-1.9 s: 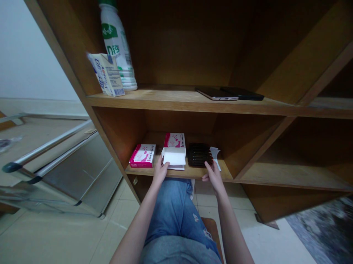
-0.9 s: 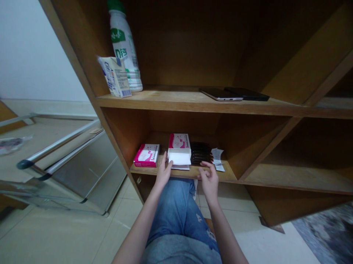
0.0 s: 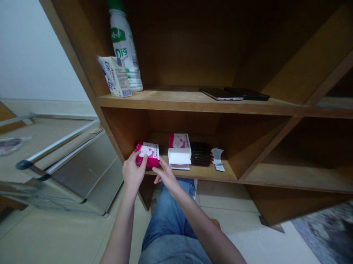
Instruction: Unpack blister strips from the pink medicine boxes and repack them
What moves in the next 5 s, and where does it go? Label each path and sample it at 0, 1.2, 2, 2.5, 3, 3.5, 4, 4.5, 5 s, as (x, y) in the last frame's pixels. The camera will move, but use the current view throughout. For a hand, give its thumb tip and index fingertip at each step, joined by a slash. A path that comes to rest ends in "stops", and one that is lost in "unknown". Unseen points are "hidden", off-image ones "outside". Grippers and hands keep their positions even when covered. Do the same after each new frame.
pink medicine box: (148, 155) (179, 137) stops
left hand: (146, 155)/(141, 151) (174, 141)/(174, 134) (172, 141)/(174, 135) (172, 141)/(173, 135) (173, 145)/(173, 133) (173, 146)/(172, 132) (174, 156)/(168, 137) (176, 150)/(177, 145) (175, 156)/(168, 146)
right hand: (151, 167)/(157, 154) (184, 142)/(185, 133) (184, 142)/(185, 133) (185, 142)/(185, 133) (184, 144)/(183, 133) (183, 145)/(183, 132) (184, 157)/(190, 136) (184, 145)/(189, 135) (196, 146)/(194, 142)

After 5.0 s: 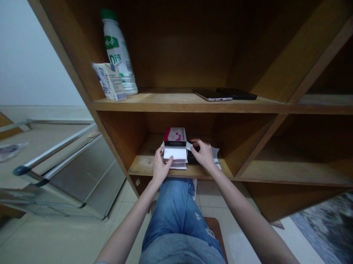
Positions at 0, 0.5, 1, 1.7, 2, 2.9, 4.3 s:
right hand: (192, 146)/(190, 142) (184, 147)/(184, 144) (178, 144)/(178, 143) (178, 143)/(176, 143) (178, 146)/(177, 146) (176, 154)/(174, 148) (177, 157)/(172, 149)

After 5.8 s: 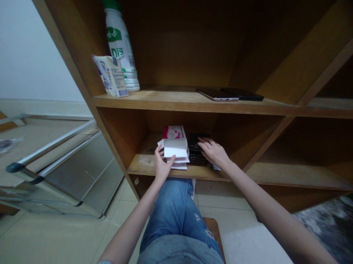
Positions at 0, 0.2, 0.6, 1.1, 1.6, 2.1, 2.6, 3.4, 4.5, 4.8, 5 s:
white paper slip: hidden hidden hidden hidden hidden hidden hidden (196, 144) (215, 156) stops
left hand: (174, 155)/(161, 145) (174, 156)/(160, 145) (174, 156)/(161, 145) (174, 156)/(161, 145) (172, 157)/(162, 145) (173, 157)/(162, 145) (173, 156)/(162, 145) (174, 156)/(162, 146) (170, 161)/(164, 154) (171, 161)/(165, 156) (170, 161)/(167, 157)
right hand: (203, 149)/(198, 144) (202, 151)/(197, 145) (200, 153)/(197, 145) (199, 156)/(197, 146) (173, 153)/(171, 149) (171, 150)/(173, 148) (174, 150)/(173, 149) (209, 135)/(208, 136) (214, 157)/(212, 156) (186, 180)/(191, 168) (178, 178)/(186, 166)

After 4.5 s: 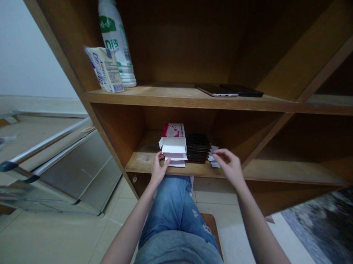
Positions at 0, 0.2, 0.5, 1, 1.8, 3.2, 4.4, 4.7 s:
left hand: (168, 159)/(162, 152) (169, 159)/(163, 153) (168, 159)/(165, 154) (166, 159)/(164, 155) (162, 162)/(160, 158) (158, 163)/(154, 159) (198, 157)/(189, 147) (197, 154)/(190, 146)
right hand: (212, 154)/(210, 153) (184, 177)/(189, 165) (176, 175)/(184, 164) (169, 178)/(179, 163) (170, 185)/(173, 167) (184, 178)/(187, 166) (207, 142)/(209, 139) (211, 145)/(213, 143)

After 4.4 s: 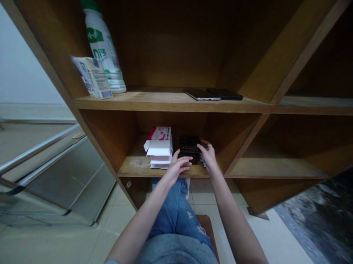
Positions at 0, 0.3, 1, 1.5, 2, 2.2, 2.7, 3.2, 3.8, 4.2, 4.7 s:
dark brown blister strips: (190, 144) (192, 145) (184, 165) (183, 165) (183, 172) (181, 175) (180, 175) (182, 175) (182, 179) stops
left hand: (189, 158)/(181, 149) (187, 155)/(181, 148) (178, 170)/(175, 165) (180, 177)/(172, 163) (175, 181)/(170, 169) (174, 180)/(166, 163) (168, 172)/(164, 163) (174, 178)/(166, 162) (183, 180)/(179, 170) stops
right hand: (198, 144)/(200, 141) (201, 146)/(203, 144) (191, 173)/(195, 164) (186, 176)/(201, 155) (181, 176)/(193, 157) (184, 175)/(187, 165) (186, 177)/(186, 163) (187, 180)/(190, 164) (193, 174)/(192, 165) (205, 149)/(202, 145) (212, 143)/(209, 144)

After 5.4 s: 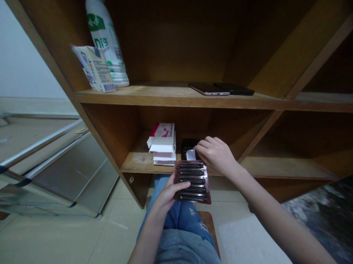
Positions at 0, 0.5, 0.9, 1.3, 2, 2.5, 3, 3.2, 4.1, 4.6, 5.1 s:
dark brown blister strips: (192, 181) (187, 179) (184, 182) (174, 183) (160, 145) (161, 152) (160, 152) (161, 150) (160, 146) (162, 145) (163, 144)
white paper slip: (191, 155) (186, 164) (181, 166) (170, 170) (158, 135) (161, 142) (161, 143) (161, 141) (161, 138) (161, 137) hidden
left hand: (190, 183)/(187, 169) (180, 170)/(180, 165) (179, 172)/(178, 167) (169, 174)/(169, 168) (154, 140)/(158, 141) (157, 146)/(160, 148) (157, 145)/(160, 147) (158, 143)/(160, 145) (157, 140)/(159, 142) stops
right hand: (199, 149)/(198, 152) (189, 171)/(188, 172) (183, 177)/(183, 178) (179, 158)/(176, 155) (175, 141)/(176, 146) (177, 141)/(177, 146) (174, 144)/(175, 149) (174, 144)/(175, 149) (163, 127)/(164, 124) stops

